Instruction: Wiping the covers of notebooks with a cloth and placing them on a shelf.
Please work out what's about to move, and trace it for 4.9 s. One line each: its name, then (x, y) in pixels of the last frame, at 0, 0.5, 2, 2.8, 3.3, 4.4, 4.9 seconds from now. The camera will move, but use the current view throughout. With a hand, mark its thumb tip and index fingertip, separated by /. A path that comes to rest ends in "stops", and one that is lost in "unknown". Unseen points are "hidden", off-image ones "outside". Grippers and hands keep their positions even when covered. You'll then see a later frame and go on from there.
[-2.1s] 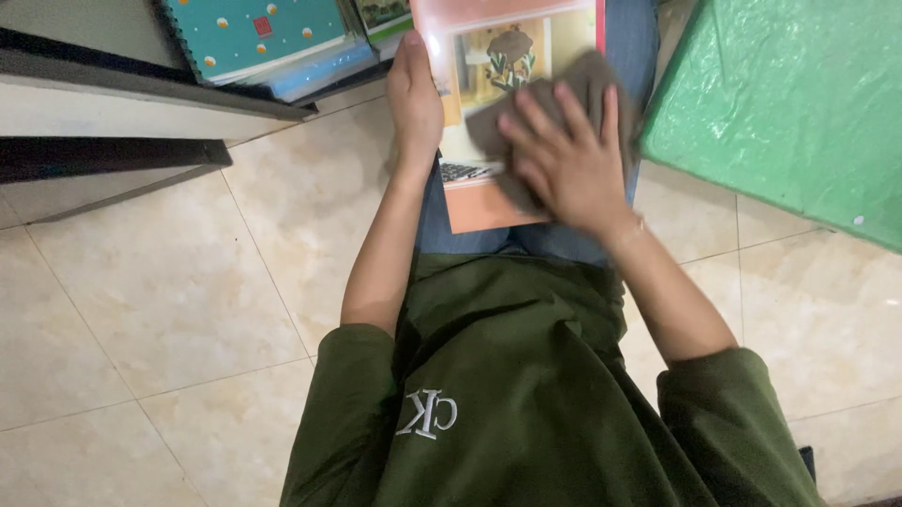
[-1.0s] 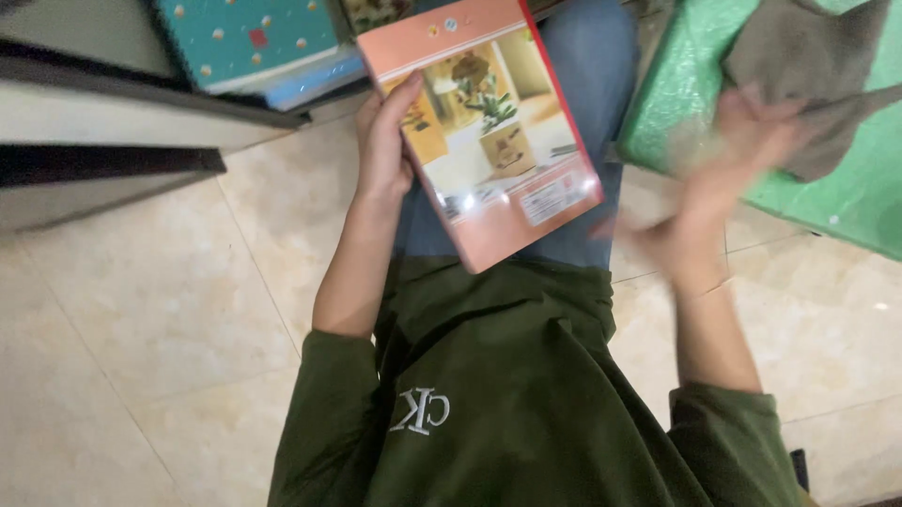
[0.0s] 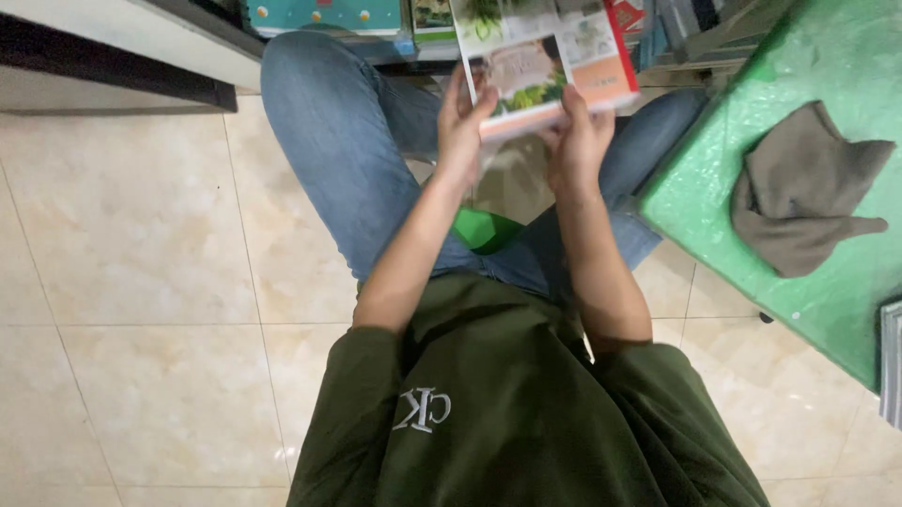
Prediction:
peach notebook pack with red spine: (543, 45) outside (498, 36) outside stops
left hand: (495, 94)/(465, 65) outside outside (483, 40)/outside (500, 31)/outside outside outside
right hand: (577, 90)/(592, 76) (520, 20)/(509, 15) (527, 75)/(532, 63) (538, 40)/(549, 30) (541, 29)/(543, 20) outside outside

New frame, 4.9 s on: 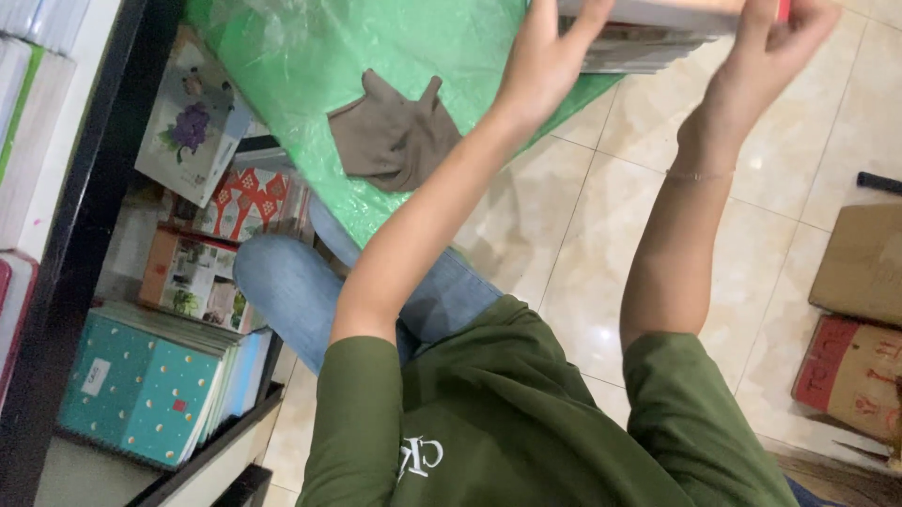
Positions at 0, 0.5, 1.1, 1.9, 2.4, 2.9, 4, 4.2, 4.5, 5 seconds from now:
peach notebook pack with red spine: (676, 7) (570, 33) (273, 272) (279, 320) (271, 317) (273, 322) (270, 318) (260, 326) (274, 317) (269, 319)
gray-brown cloth: (395, 135) (395, 135) (395, 135) (408, 126) (376, 285) hidden (369, 310) (299, 265) (285, 260) (293, 253)
left hand: outside (493, 41)/(485, 21) (305, 352)/(263, 333) (305, 389)/(271, 373) (294, 388)/(264, 384) (300, 388)/(273, 383) (297, 400)/(281, 382) (288, 416)/(279, 383) (294, 424)/(283, 378) (283, 424)/(256, 412)
right hand: outside (657, 56)/(697, 11) (376, 285)/(388, 220) (336, 173)/(324, 155) (306, 382)/(289, 379) unknown

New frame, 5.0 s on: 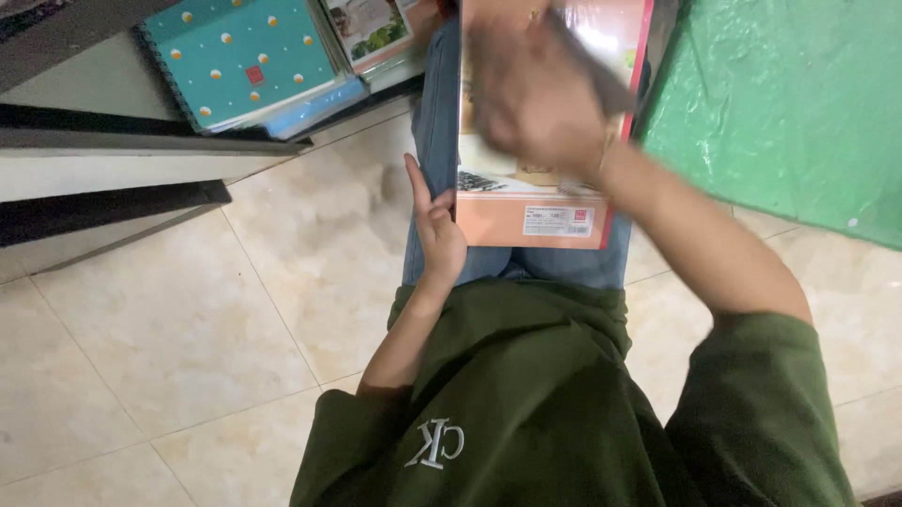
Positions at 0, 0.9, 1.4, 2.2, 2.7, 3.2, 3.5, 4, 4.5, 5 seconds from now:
peach notebook pack with red spine: (547, 115) (543, 111) (547, 114) (601, 157) (502, 138) (499, 124) (501, 137) (516, 144) (518, 138) (510, 141)
gray-brown cloth: (564, 73) (627, 40) (573, 230) (671, 292) (593, 221) (580, 164) (581, 87) (568, 136) (536, 220) (525, 78)
left hand: (433, 202)/(404, 156) (437, 190)/(424, 148) (423, 194)/(451, 156) (497, 166)/(510, 142) (438, 121)/(432, 96) (448, 106)/(413, 69) (449, 108)/(421, 73) (439, 109)/(431, 70) (419, 100)/(443, 81) (417, 97)/(436, 76)
right hand: (485, 124)/(475, 77) (554, 17)/(568, 7) (484, 275)/(505, 204) (688, 264)/(706, 223) (557, 255)/(572, 207) (527, 143)/(537, 85) (524, 82)/(548, 13) (506, 122)/(524, 52) (474, 238)/(476, 191) (447, 93)/(454, 25)

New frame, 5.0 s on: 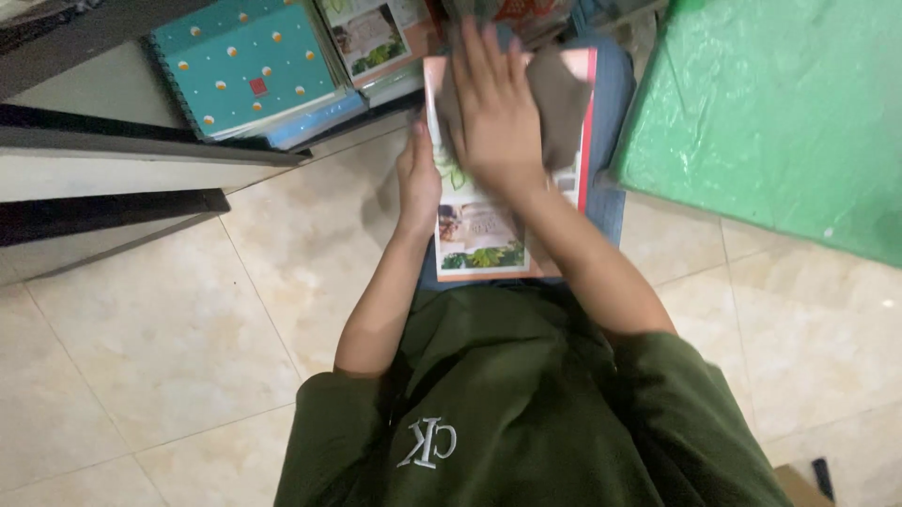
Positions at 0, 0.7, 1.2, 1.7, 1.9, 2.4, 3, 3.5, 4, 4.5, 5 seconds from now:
peach notebook pack with red spine: (507, 166) (518, 175) (521, 167) (527, 191) (548, 175) (595, 201) (559, 226) (548, 215) (567, 221) (549, 263) (589, 240)
gray-brown cloth: (524, 110) (522, 108) (524, 157) (594, 83) (688, 100) (663, 273) (627, 253) (694, 241) (723, 233) (749, 264) (625, 246)
left hand: (420, 122)/(439, 103) (426, 130)/(446, 117) (427, 127)/(450, 116) (477, 163)/(465, 149) (485, 191)/(465, 153) (518, 216)/(487, 176) (506, 244)/(481, 214) (520, 258)/(487, 207) (509, 263)/(476, 208) (495, 240)/(476, 208) (489, 256)/(463, 207)
right hand: (450, 120)/(459, 58) (460, 149)/(448, 81) (458, 217)/(440, 189) (566, 49)/(584, 39) (694, 76)/(703, 63) (458, 244)/(519, 217) (473, 238)/(477, 221) (609, 228)/(622, 220) (707, 219)/(704, 206) (760, 324)/(725, 225) (492, 283)/(544, 238)

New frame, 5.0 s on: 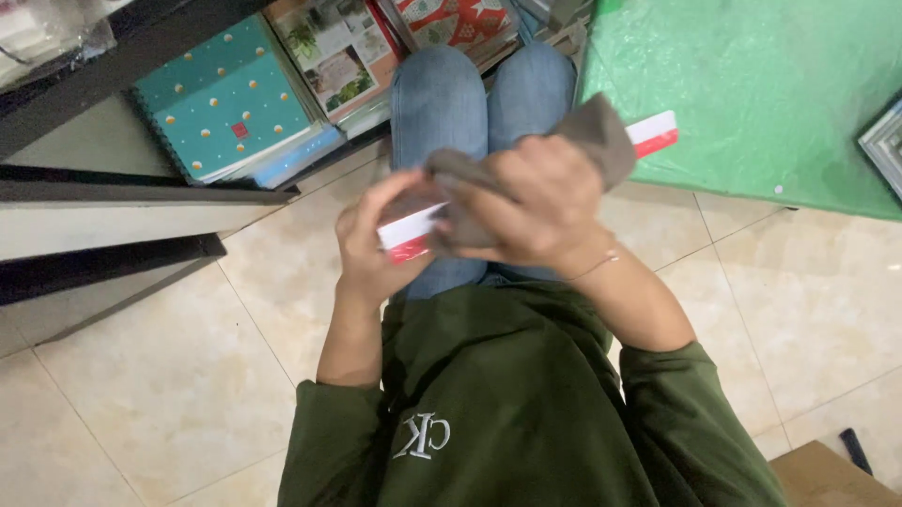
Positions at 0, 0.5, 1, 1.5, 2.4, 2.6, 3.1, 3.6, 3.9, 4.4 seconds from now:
peach notebook pack with red spine: (528, 187) (483, 169) (519, 191) (482, 197) (581, 169) (514, 189) (542, 153) (526, 148) (505, 116) (463, 92)
gray-brown cloth: (543, 169) (626, 91) (520, 187) (588, 135) (583, 182) (655, 85) (648, 82) (607, 93) (572, 139) (568, 112)
left hand: (447, 220)/(412, 174) (427, 221)/(383, 198) (439, 234)/(403, 220) (415, 243)/(378, 215) (501, 220)/(471, 178) (487, 213)/(458, 181) (500, 198)/(463, 163) (477, 196)/(439, 163) (454, 181)/(430, 155) (444, 146)/(416, 123)
right hand: (439, 224)/(475, 175) (551, 135)/(560, 119) (425, 233)/(443, 202) (610, 119)/(596, 115) (427, 264)/(456, 228) (536, 169)/(557, 131) (690, 46)/(658, 70) (642, 56)/(606, 46) (624, 69)/(595, 69) (584, 58)/(573, 54)

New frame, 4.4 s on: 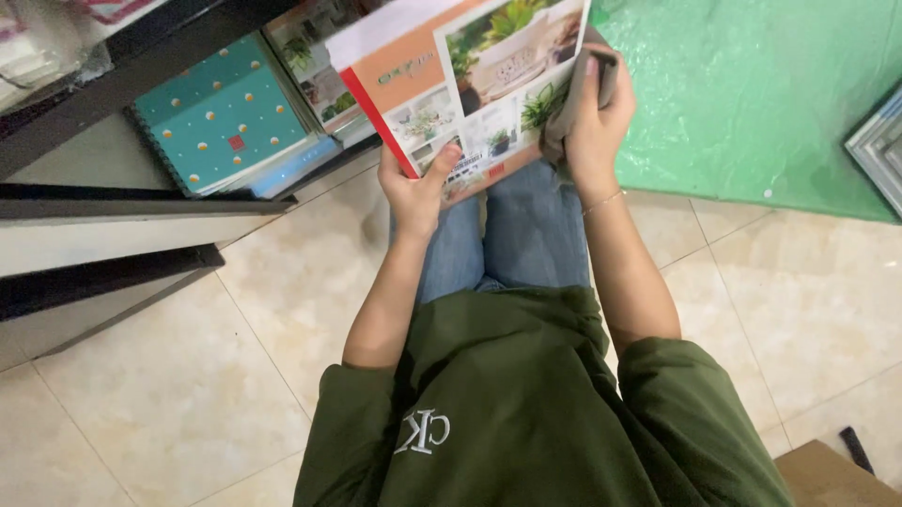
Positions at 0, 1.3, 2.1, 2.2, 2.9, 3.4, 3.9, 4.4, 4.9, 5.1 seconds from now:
peach notebook pack with red spine: (472, 92) (409, 109) (364, 52) (365, 48) (374, 65) (371, 50) (364, 65) (361, 65) (386, 77) (391, 116)
gray-brown cloth: (575, 113) (701, 69) stops
left hand: (451, 146)/(424, 122) (368, 147)/(365, 125) (332, 76)/(300, 64) (351, 73)/(321, 45) (360, 73)/(355, 66) (353, 56)/(350, 42) (362, 74)/(361, 75) (346, 42)/(335, 38) (361, 74)/(346, 59) (366, 90)/(346, 67)
right hand: (596, 60)/(584, 55) (469, 137)/(475, 96) (394, 40)/(398, 14) (395, 41)/(400, 15) (389, 65)/(390, 37) (402, 85)/(405, 75) (414, 82)/(418, 78) (423, 88)/(427, 83) (415, 104)/(418, 93) (419, 115)/(423, 108)

